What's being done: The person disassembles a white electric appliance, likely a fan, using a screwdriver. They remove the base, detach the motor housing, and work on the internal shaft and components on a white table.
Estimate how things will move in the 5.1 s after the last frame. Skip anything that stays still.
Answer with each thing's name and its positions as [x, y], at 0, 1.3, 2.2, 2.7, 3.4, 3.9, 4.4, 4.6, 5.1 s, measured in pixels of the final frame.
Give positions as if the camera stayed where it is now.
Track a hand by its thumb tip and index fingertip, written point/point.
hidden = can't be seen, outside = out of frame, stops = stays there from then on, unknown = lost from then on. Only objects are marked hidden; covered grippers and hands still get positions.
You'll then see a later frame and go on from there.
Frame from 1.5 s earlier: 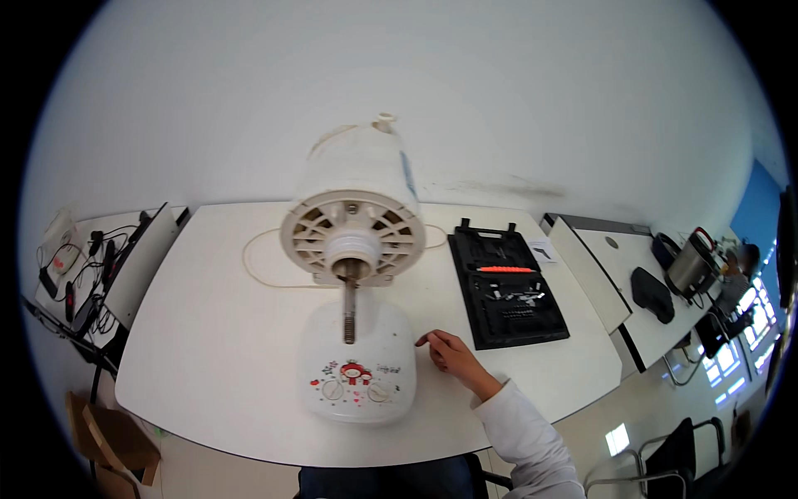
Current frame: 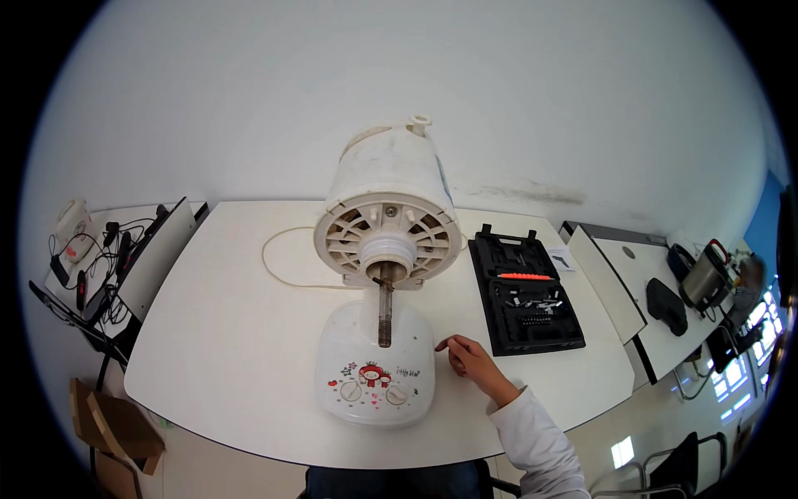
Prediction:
metal screwdriver bit: hidden [502, 283] [436, 299] [436, 309] [438, 306] [437, 304] [433, 303] [448, 297] [469, 287]
left hand: outside [305, 393]/[303, 380] [377, 338]/[379, 282] [404, 332]/[367, 292] [399, 320]/[362, 281] [406, 324]/[361, 287] [402, 328]/[377, 306] [391, 342]/[370, 323] [387, 359]/[393, 339]
right hand: [449, 341]/[437, 352] [505, 295]/[506, 276] [432, 308]/[455, 292] [435, 322]/[460, 302] [450, 316]/[472, 302] [447, 315]/[471, 300] [442, 314]/[462, 297] [450, 307]/[475, 289] [468, 295]/[495, 279]

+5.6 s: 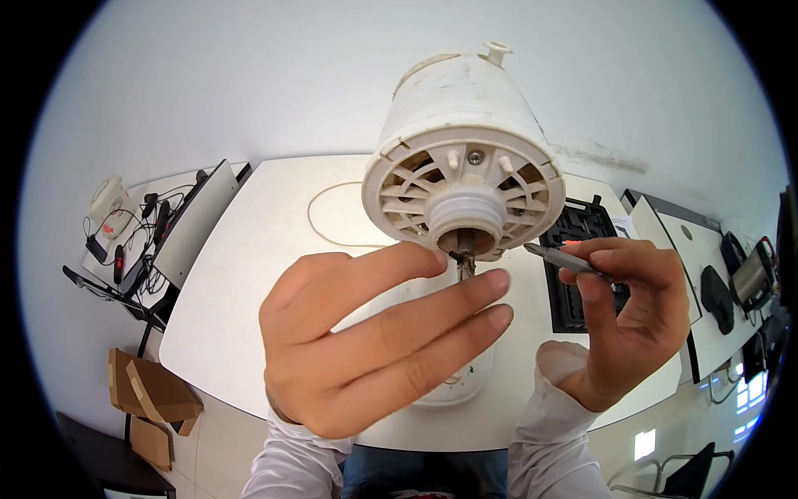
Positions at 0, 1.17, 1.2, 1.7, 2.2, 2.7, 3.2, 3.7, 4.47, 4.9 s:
white desk fan without blades: [463, 187] [460, 187] [459, 187] [462, 192] [460, 189] [463, 162] [485, 177] [420, 168] [396, 171] [395, 179]
metal screwdriver bit: [565, 259] [563, 236] [562, 233] [554, 236] [550, 235] [536, 213] [587, 227] [546, 208] [543, 213] [534, 208]
left hand: [462, 339]/[467, 313] [475, 328]/[485, 301] [469, 328]/[484, 298] [464, 336]/[455, 310] [468, 289]/[380, 121] [476, 242]/[422, 139] [473, 230]/[470, 209] [455, 244]/[452, 219] [444, 256]/[442, 243] [442, 263]/[439, 252]
right hand: [561, 270]/[600, 252] [568, 257]/[600, 239] [566, 257]/[599, 238] [554, 255]/[590, 237] [554, 251]/[587, 242] [536, 233]/[556, 232] [568, 221]/[583, 208] [540, 211]/[561, 208] [524, 207]/[559, 214] [533, 214]/[543, 232]

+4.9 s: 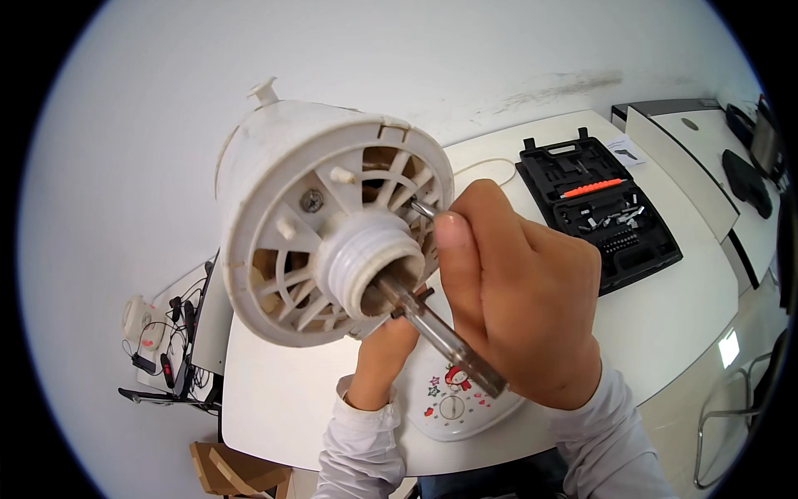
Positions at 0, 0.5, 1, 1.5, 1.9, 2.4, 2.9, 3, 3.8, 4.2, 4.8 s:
white desk fan without blades: [334, 225] [336, 233] [336, 234] [339, 234] [354, 210] [385, 199] [390, 188] [384, 195] [376, 197] [367, 194] [361, 197]
metal screwdriver bit: [436, 217] [451, 225] [447, 217] [436, 218] [431, 194] [436, 186] [423, 186] [422, 201] [448, 242] [426, 219] [449, 207]
left hand: [417, 286]/[411, 276] [422, 296]/[415, 288] [423, 288]/[415, 284] [418, 279]/[411, 280] [419, 275]/[416, 258] [435, 259]/[419, 227] [431, 260]/[403, 219] [430, 257]/[415, 228] [428, 256]/[418, 235] [427, 257]/[418, 237] [422, 263]/[418, 246]
right hand: [439, 224]/[462, 241] [456, 252]/[473, 259] [449, 249]/[475, 259] [444, 245]/[462, 221] [449, 218]/[455, 194] [477, 186]/[477, 188] [432, 200]/[453, 231] [433, 189]/[455, 258] [458, 220]/[439, 270] [449, 217]/[445, 289] [479, 231]/[490, 222]

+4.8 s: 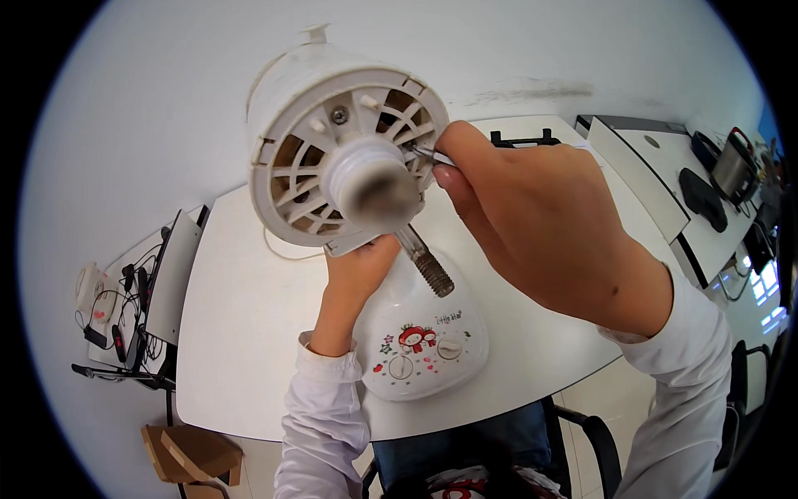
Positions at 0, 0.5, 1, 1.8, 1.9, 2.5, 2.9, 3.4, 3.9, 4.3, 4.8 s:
white desk fan without blades: [347, 155] [363, 173] [360, 177] [356, 175] [361, 171] [363, 169] [355, 171] [352, 173] [354, 173] stops
metal screwdriver bit: [439, 157] [484, 191] [486, 178] [470, 207] [477, 206] [472, 200] [470, 211] [455, 206] [458, 207] [460, 208] [465, 209]
left hand: [395, 221]/[392, 205] [396, 254]/[352, 196] [397, 252]/[251, 203] [458, 338]/[443, 335] [460, 358]/[455, 356] [453, 350]/[484, 347] [462, 359]/[466, 352] [441, 350]/[457, 357] [474, 341]/[459, 326] [475, 345]/[460, 333] [447, 358]/[459, 369]
right hand: [463, 178]/[471, 173] [509, 200]/[479, 171] [512, 207]/[497, 169] [468, 245]/[507, 240] [473, 244]/[510, 241] [471, 246]/[507, 244] [467, 252]/[509, 264] [457, 256]/[488, 271] [463, 255]/[481, 271] [464, 251]/[486, 265] [467, 252]/[490, 261]

